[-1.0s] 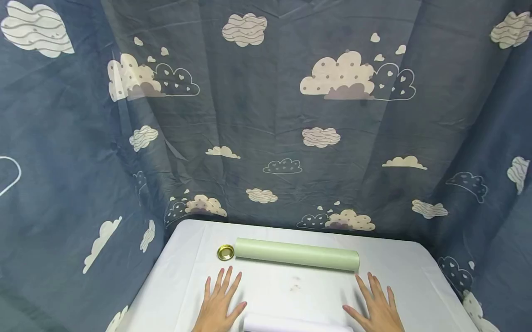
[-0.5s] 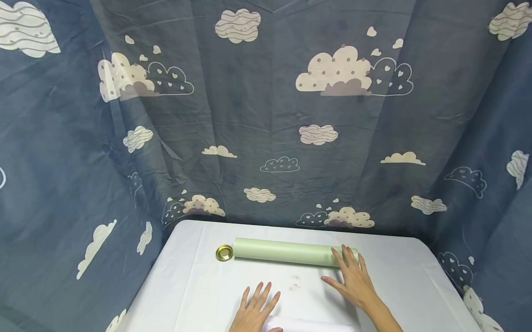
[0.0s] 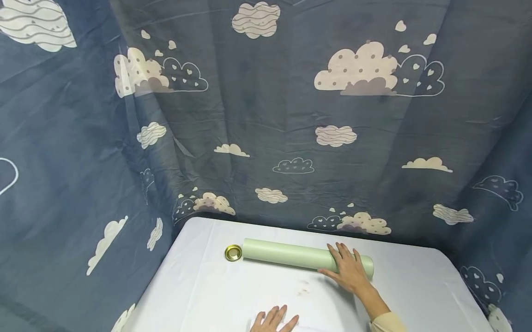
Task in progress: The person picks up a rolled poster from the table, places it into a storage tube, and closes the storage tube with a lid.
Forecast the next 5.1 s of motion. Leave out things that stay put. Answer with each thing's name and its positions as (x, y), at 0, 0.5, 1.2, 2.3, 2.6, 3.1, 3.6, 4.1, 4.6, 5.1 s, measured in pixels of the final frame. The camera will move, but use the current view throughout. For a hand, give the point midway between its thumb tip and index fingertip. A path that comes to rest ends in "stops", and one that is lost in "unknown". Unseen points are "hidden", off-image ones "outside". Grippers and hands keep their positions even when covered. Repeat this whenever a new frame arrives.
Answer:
light green storage tube: (308, 258) (309, 255) (360, 270) (367, 304) (356, 302) (342, 302) (344, 302) (347, 303) (348, 303) (339, 303)
rolled white poster: (309, 330) (286, 320) (254, 307) (243, 280) (252, 283) (245, 285) (244, 285) (244, 283) stops
left hand: (305, 329) (303, 325) (252, 301) (238, 272) (249, 276) (261, 279) (250, 266) (225, 264) (226, 267) (241, 271)
right hand: (330, 255) (328, 256) (378, 274) (388, 307) (378, 304) (366, 302) (368, 302) (371, 306) (371, 306) (362, 303)

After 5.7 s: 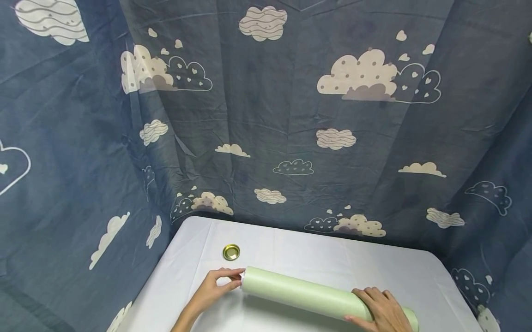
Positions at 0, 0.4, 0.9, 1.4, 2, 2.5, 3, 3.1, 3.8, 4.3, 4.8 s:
light green storage tube: (331, 302) (329, 302) (336, 306) (334, 306) (335, 306) (340, 301) (335, 293) (335, 293) (337, 291) stops
round gold metal lid: (231, 253) (231, 253) (231, 253) (231, 253) (232, 250) (234, 252) (249, 257) (251, 258) (255, 262) (255, 261) (254, 265)
left hand: (250, 274) (249, 276) (234, 256) (243, 247) (243, 248) (247, 249) (258, 253) (260, 254) (263, 258) (264, 259) (263, 264)
right hand: (353, 303) (351, 304) (357, 309) (356, 309) (358, 310) (363, 305) (358, 298) (357, 298) (358, 293) stops

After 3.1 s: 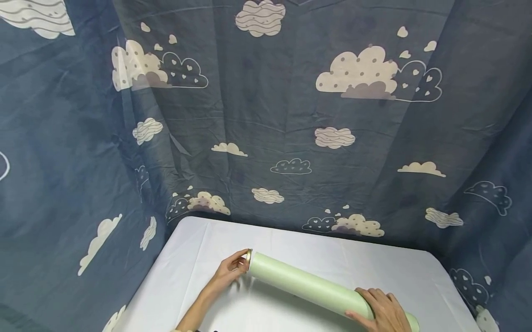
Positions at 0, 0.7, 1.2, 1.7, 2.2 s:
left hand: (257, 255) (261, 259) (262, 260) (260, 266) (273, 280)

